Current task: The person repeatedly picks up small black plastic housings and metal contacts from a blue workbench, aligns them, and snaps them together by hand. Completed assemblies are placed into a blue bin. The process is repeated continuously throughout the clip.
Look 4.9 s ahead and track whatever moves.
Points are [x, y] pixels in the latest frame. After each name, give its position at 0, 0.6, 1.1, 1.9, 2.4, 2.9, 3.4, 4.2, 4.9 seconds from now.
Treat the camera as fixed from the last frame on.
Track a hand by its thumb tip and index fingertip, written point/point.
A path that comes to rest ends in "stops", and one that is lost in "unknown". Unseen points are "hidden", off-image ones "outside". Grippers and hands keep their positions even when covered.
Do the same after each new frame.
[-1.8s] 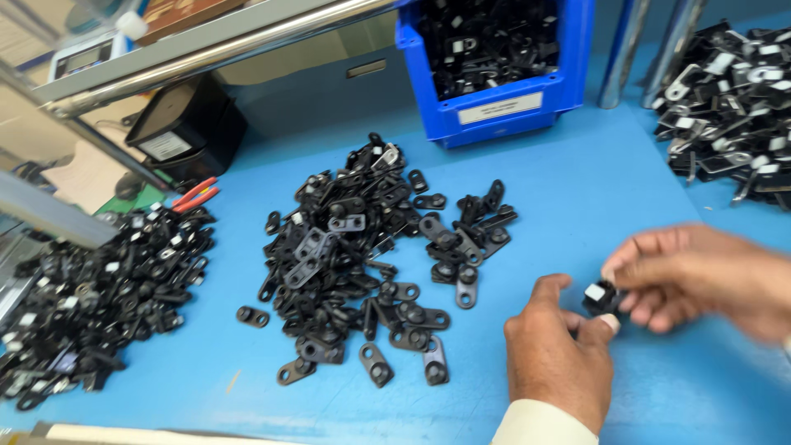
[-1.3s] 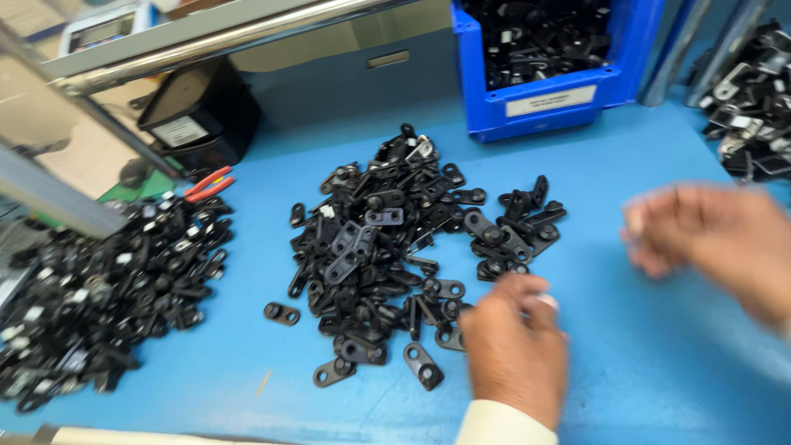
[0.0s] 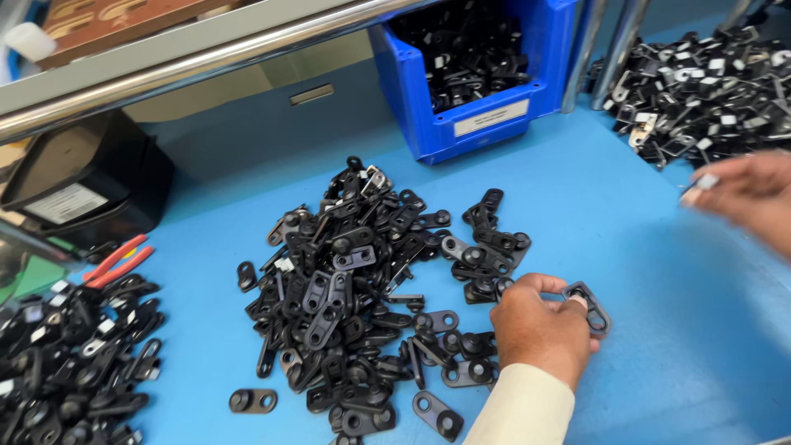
black oval plastic housing: [588, 309] [617, 320] [644, 311] [644, 310] [621, 289] [616, 289] [630, 298] [625, 300] [612, 307]
metal contact with white-topped block: [702, 184] [655, 252] [640, 287] [626, 296] [624, 289] [624, 287] [632, 292] [631, 295] [618, 302]
left hand: [578, 300]/[568, 292] [596, 304]/[590, 313] [612, 292]/[607, 301] [630, 311]/[616, 302] [638, 306]/[602, 278] [636, 309]/[615, 285] [661, 306]/[623, 276] [653, 309]/[621, 276] [640, 317]/[613, 282]
right hand: [682, 187]/[682, 177] [654, 261]/[668, 239] [650, 303]/[648, 281] [633, 308]/[629, 293] [645, 288]/[634, 290] [636, 287]/[630, 283] [636, 284]/[640, 309] [638, 286]/[632, 317] [624, 296]/[619, 310]

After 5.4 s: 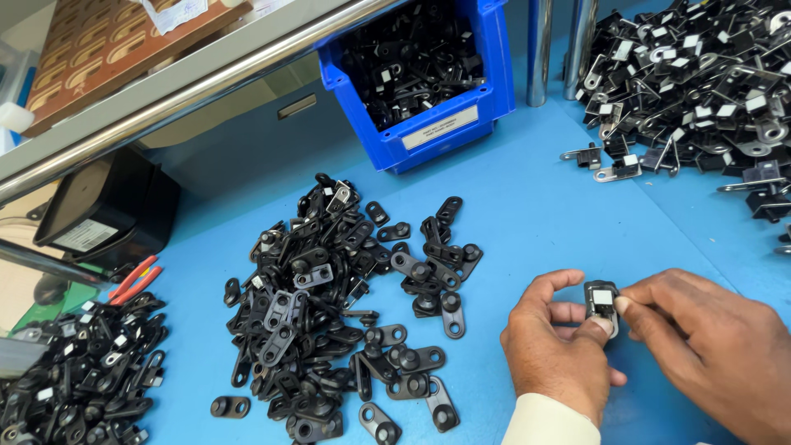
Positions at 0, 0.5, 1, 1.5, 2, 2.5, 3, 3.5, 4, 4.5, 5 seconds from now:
black oval plastic housing: [601, 307] [604, 298] [595, 281] [582, 277] [602, 289] [592, 281] [577, 273] [580, 269] [596, 280] [602, 294] hidden
metal contact with white-topped block: [603, 305] [609, 292] [595, 275] [578, 273] [593, 275] [608, 277] [604, 276] [600, 274] [595, 273] [601, 287] hidden
left hand: [605, 322]/[588, 282] [613, 310]/[592, 275] [602, 300]/[577, 260] [595, 277]/[555, 260] [614, 278]/[603, 269] [599, 269]/[588, 269] [592, 266]/[574, 261] [594, 262]/[574, 258] [561, 276]/[563, 276] [589, 313]/[580, 292] [555, 335]/[555, 316]
right hand: [622, 307]/[623, 298] [630, 293]/[624, 309] [623, 301]/[620, 309] [622, 295]/[611, 290] [639, 286]/[633, 297] [647, 273]/[629, 287] [612, 280]/[606, 287] [614, 275]/[604, 280] [630, 267]/[615, 264] [631, 273]/[621, 280] [457, 65]/[459, 63]

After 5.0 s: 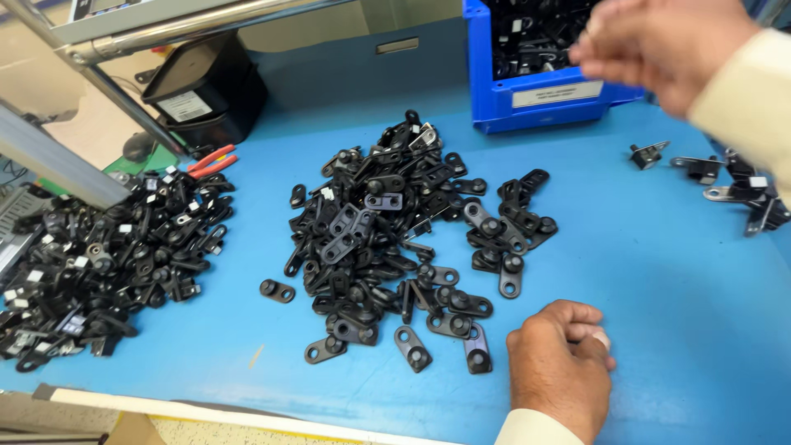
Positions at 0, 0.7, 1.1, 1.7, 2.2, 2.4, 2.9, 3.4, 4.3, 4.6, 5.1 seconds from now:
black oval plastic housing: hidden hidden hidden [627, 240] [619, 264] [621, 261] [617, 268] [649, 300] [649, 284] [636, 283] [634, 277]
metal contact with white-topped block: [646, 155] [634, 161] [616, 206] [655, 257] [704, 289] [702, 289] [701, 289] [669, 290] [662, 282] [657, 279] [655, 272]
left hand: [589, 337]/[595, 320] [504, 226]/[510, 215] [506, 176]/[498, 160] [607, 232]/[617, 225] [600, 274]/[586, 251] [612, 259]/[591, 253] [602, 263]/[588, 258] [633, 290]/[623, 291] [650, 297]/[639, 287] [652, 299]/[638, 273] [649, 305]/[628, 272]
right hand: [587, 38]/[589, 37] [632, 157]/[631, 152] [593, 228]/[606, 197] [627, 273]/[639, 239] [694, 308]/[692, 267] [697, 314]/[703, 263] [682, 303]/[694, 268] [669, 309]/[676, 284] [660, 293]/[654, 282] [672, 289]/[659, 282] [660, 282]/[654, 280]

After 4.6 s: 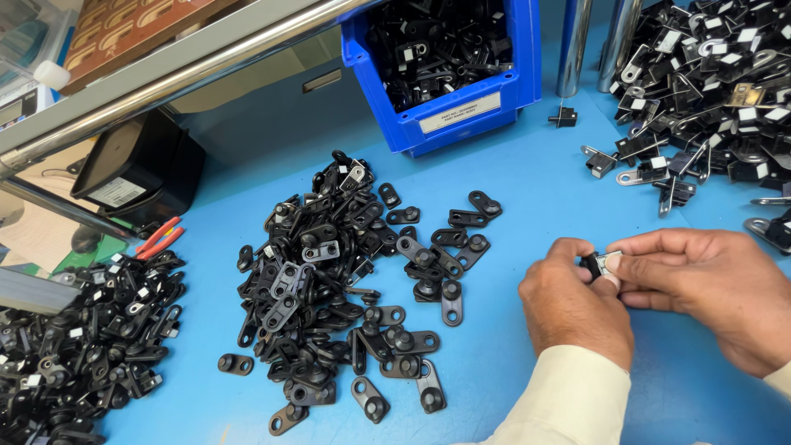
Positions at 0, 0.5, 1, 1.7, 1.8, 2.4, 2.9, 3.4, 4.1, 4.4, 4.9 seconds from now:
black oval plastic housing: [591, 267] [587, 262] [604, 274] [599, 291] [596, 287] [587, 274] [569, 265] [565, 256] [578, 266] [586, 257] [581, 256]
metal contact with white-topped block: [603, 263] [597, 258] [605, 268] [601, 286] [598, 282] [594, 271] [571, 259] [560, 257] [588, 253] [601, 251] [604, 257]
left hand: [604, 283]/[588, 259] [602, 290]/[577, 262] [621, 281]/[589, 253] [612, 301]/[591, 274] [608, 298]/[584, 271] [590, 296]/[565, 247] [578, 277]/[555, 245] [575, 258]/[538, 250] [599, 267]/[574, 253] [592, 247]/[580, 250] [602, 257]/[575, 243]
right hand: [626, 265]/[616, 259] [613, 261]/[609, 258] [619, 261]/[620, 281] [629, 287]/[622, 290] [628, 287]/[613, 280] [624, 277]/[609, 286] [603, 277]/[590, 288] [611, 264]/[597, 266] [623, 258]/[612, 258] [649, 249]/[625, 259] [622, 269]/[599, 273]

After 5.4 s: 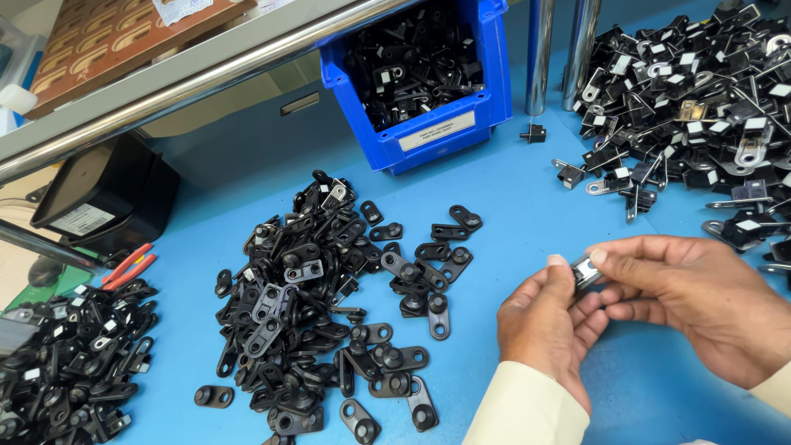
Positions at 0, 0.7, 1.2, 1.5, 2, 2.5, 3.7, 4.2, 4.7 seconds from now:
black oval plastic housing: [586, 276] [558, 295] hidden hidden hidden hidden hidden hidden hidden
metal contact with white-topped block: [585, 271] [558, 288] hidden hidden hidden hidden hidden hidden hidden
black oval plastic housing: [465, 216] [465, 216] [465, 216] [465, 216] [465, 216] [486, 215] [576, 279] stops
metal contact with white-topped block: [535, 133] [535, 133] [535, 133] [535, 133] [557, 233] [574, 258] [631, 265] [617, 272] [592, 277]
left hand: [551, 259]/[576, 268] [555, 308]/[536, 289] [512, 327]/[517, 312] [453, 288]/[453, 273] [444, 214]/[453, 184] [474, 212]/[477, 205] [559, 276]/[550, 259] [561, 274]/[554, 272] [584, 289]/[565, 294]
right hand: [612, 260]/[601, 263] [580, 271]/[573, 276] [513, 113]/[511, 112] [556, 124]/[555, 111] [566, 255]/[552, 224] [581, 282]/[576, 249] [632, 283]/[630, 253] [618, 293]/[618, 264] [605, 300]/[598, 263]

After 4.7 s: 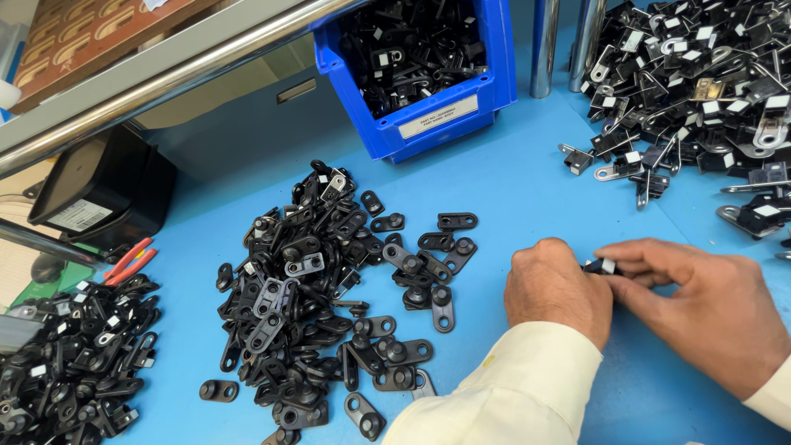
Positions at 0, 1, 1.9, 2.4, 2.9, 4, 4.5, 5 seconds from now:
black oval plastic housing: [588, 269] [588, 261] [597, 278] [593, 282] [594, 287] [577, 270] [542, 248] [560, 252]
metal contact with white-topped block: [601, 266] [603, 258] [602, 274] [598, 278] [600, 281] [586, 266] [539, 246] [555, 252]
left hand: [591, 277]/[571, 281] [594, 275]/[575, 254] [613, 290]/[584, 254] [609, 296]/[581, 259] [607, 301]/[585, 256] [584, 285]/[570, 251] [558, 258]/[527, 231] [572, 257]/[538, 242]
right hand: [613, 288]/[606, 249] [617, 263]/[609, 253] [614, 259]/[620, 277] [608, 259]/[608, 282] [605, 266]/[601, 290] [605, 272]/[599, 289] [606, 268]/[600, 255] [602, 260]/[585, 257]

